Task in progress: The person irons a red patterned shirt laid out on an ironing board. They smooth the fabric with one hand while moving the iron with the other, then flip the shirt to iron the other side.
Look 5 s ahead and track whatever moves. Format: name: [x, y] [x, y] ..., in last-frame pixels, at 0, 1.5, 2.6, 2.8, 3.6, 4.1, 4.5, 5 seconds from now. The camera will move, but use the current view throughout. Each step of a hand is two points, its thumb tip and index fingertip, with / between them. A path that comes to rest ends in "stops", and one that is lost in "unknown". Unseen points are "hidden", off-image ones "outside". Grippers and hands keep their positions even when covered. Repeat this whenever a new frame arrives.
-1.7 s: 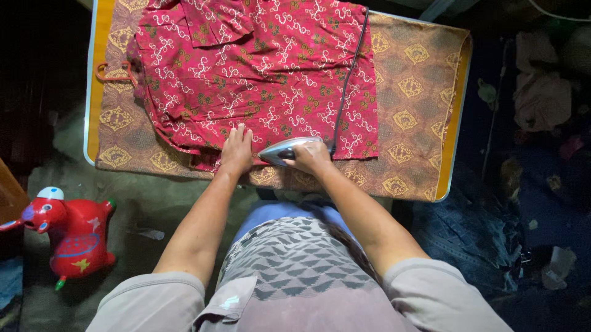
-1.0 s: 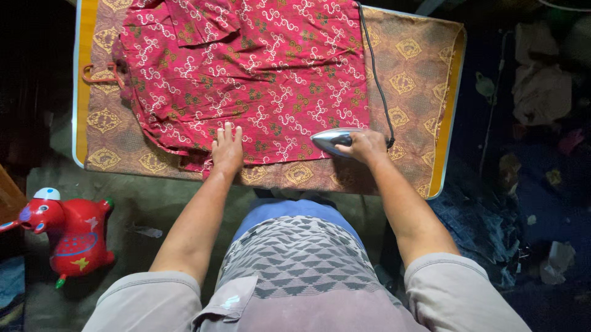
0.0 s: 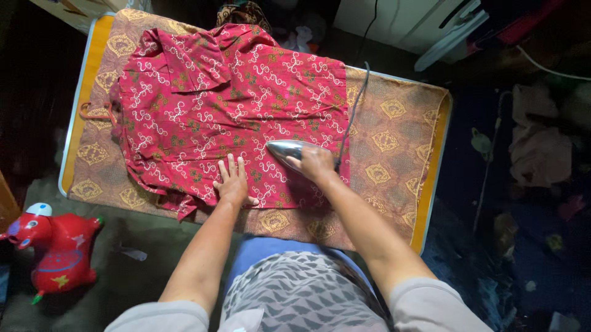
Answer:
clothes iron: [295, 154] [315, 124] [343, 117] [343, 116] [277, 106] [298, 101] [330, 99] [351, 102]
left hand: [258, 204]/[239, 157] [269, 156]/[250, 108] [268, 156]/[249, 107] [268, 158]/[249, 108] [266, 153]/[227, 116] [263, 158]/[228, 116] stops
right hand: [288, 157]/[305, 155] [310, 114]/[327, 121] [339, 100]/[353, 113] [339, 100]/[353, 113] [267, 101]/[284, 103] [286, 94]/[304, 98] [324, 87]/[341, 96] [346, 88]/[364, 97]

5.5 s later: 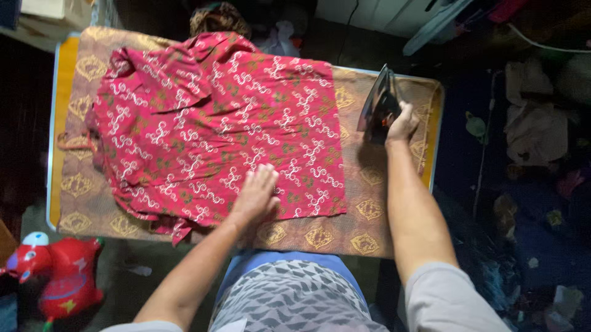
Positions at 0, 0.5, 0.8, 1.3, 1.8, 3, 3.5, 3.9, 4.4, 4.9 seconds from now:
clothes iron: [380, 106] [388, 137] [388, 140] [384, 133] stops
red patterned shirt on an orange hanger: [219, 135] [219, 135] [219, 135] [219, 135] [220, 134] [211, 171] [207, 179] [207, 171] [208, 156] [213, 156]
left hand: [278, 198]/[273, 170] [317, 203]/[325, 179] [316, 205]/[327, 184] [305, 211]/[313, 195] [261, 219]/[266, 209] [171, 250]/[186, 248] [194, 245]/[194, 234] [202, 202]/[200, 193] [201, 142]/[199, 137] [197, 83]/[190, 70]
right hand: [407, 102]/[396, 103] [421, 144]/[410, 142] [425, 148]/[410, 147] [358, 199]/[353, 209] [312, 204]/[309, 210] [305, 264]/[303, 268] [299, 256]/[298, 263] [287, 222]/[293, 216] [278, 136]/[281, 130] [292, 86]/[288, 71]

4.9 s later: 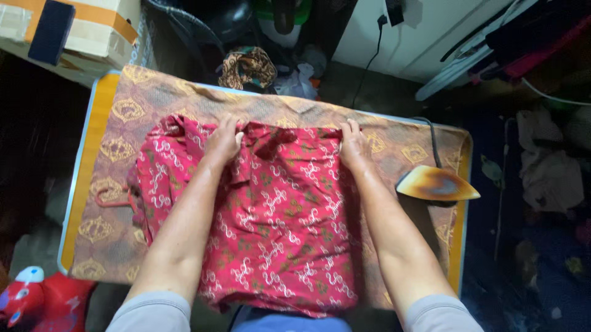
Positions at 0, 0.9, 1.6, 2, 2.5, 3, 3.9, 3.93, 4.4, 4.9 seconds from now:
red patterned shirt on an orange hanger: [254, 207] [259, 193] [248, 195] [246, 187] [253, 198] [256, 195] [250, 185] [245, 195] stops
left hand: [242, 133]/[235, 118] [197, 110]/[194, 104] [304, 127]/[298, 119] [362, 134]/[371, 117] [349, 142]/[351, 144] [354, 132]/[360, 134] [375, 130]/[374, 106] [376, 130]/[376, 103] [361, 218]/[350, 181] [365, 251]/[353, 217]
right hand: [345, 139]/[342, 124] [366, 111]/[366, 105] [349, 205]/[367, 204] [347, 210]/[366, 205] [347, 207]/[381, 181] [362, 200]/[351, 194] [370, 207]/[364, 215] [372, 207]/[365, 217] [383, 223]/[389, 223] [440, 205]/[445, 200]

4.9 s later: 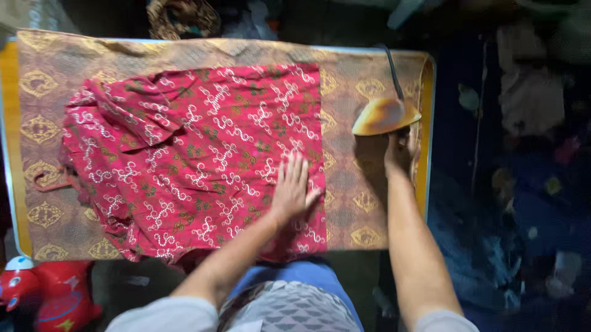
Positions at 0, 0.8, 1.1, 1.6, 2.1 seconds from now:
clothes iron: [385, 119] [246, 159] [247, 148] [277, 108] [239, 112]
left hand: [320, 190]/[302, 159] [245, 199]/[198, 171] [246, 201]/[200, 168] [247, 200]/[202, 168] [238, 177]/[193, 138]
right hand: [391, 131]/[397, 125] [252, 161]/[262, 147] [251, 149]/[265, 139] [280, 100]/[300, 103] [247, 113]/[265, 110]

